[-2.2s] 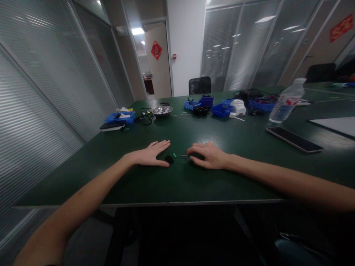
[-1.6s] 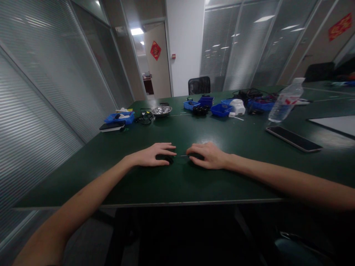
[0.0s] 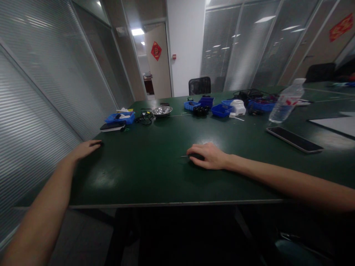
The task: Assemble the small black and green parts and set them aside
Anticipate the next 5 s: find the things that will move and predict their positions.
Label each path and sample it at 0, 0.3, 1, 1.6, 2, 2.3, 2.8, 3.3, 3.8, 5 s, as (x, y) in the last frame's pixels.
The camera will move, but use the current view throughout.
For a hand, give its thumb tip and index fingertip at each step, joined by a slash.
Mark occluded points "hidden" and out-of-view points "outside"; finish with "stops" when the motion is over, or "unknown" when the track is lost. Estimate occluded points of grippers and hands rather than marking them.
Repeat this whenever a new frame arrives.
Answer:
left hand: (102, 144)/(100, 143) (101, 143)/(100, 144) (98, 144)/(97, 145) (97, 143)/(95, 143) (96, 143)/(96, 143) (96, 143)/(95, 143) (96, 144)/(97, 142) (97, 144)/(96, 144) (96, 143)/(96, 144) (90, 143)/(92, 141)

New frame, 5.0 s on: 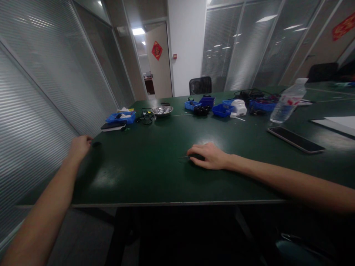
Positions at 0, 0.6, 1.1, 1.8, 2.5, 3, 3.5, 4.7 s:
small black and green part: (96, 144) (96, 144) (98, 143) (97, 143) (97, 144) (96, 143) hidden (180, 154)

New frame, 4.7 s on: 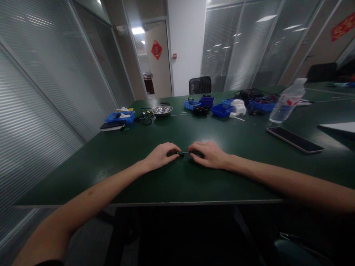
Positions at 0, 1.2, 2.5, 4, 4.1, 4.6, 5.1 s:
small black and green part: (180, 154) (179, 154) (181, 155) (93, 143) stops
left hand: (180, 157)/(182, 154) (178, 156)/(181, 153) (181, 159)/(184, 154) (92, 144)/(90, 145) (91, 144)/(89, 146) (93, 144)/(92, 142) (91, 145)/(93, 140)

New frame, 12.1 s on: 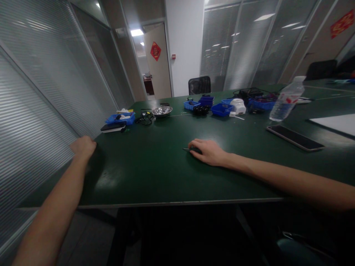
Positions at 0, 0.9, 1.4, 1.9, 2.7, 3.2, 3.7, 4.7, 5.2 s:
small black and green part: hidden hidden (96, 145) (103, 140) (113, 132) (143, 135) (167, 161) (170, 162) (171, 161)
small dark-handled screwdriver: (195, 149) (195, 149) (194, 150) (195, 150) (195, 149) (195, 149) (195, 150) (190, 156) (189, 158)
right hand: (192, 153)/(189, 149) (192, 153)/(189, 149) (191, 153)/(189, 148) (192, 152)/(189, 149) (192, 153)/(189, 149) (192, 152)/(189, 149) (192, 153)/(189, 149) (191, 161)/(185, 155) (190, 164)/(184, 157)

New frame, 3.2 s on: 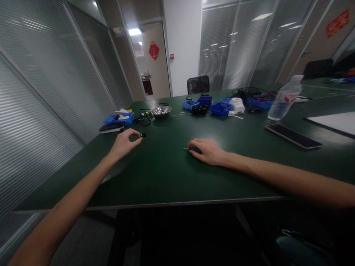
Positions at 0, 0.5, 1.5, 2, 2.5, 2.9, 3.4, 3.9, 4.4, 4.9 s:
small black and green part: (142, 135) (166, 161) (169, 162) stops
small dark-handled screwdriver: (194, 149) (194, 150) (190, 156) (189, 158) stops
left hand: (142, 139)/(140, 137) (163, 164)/(166, 161) (165, 168)/(167, 164) (166, 167)/(168, 163) (165, 166)/(170, 162) stops
right hand: (191, 152)/(189, 149) (191, 152)/(189, 148) (190, 161)/(185, 155) (189, 164)/(183, 157) (190, 164)/(186, 155) (189, 164)/(186, 158) stops

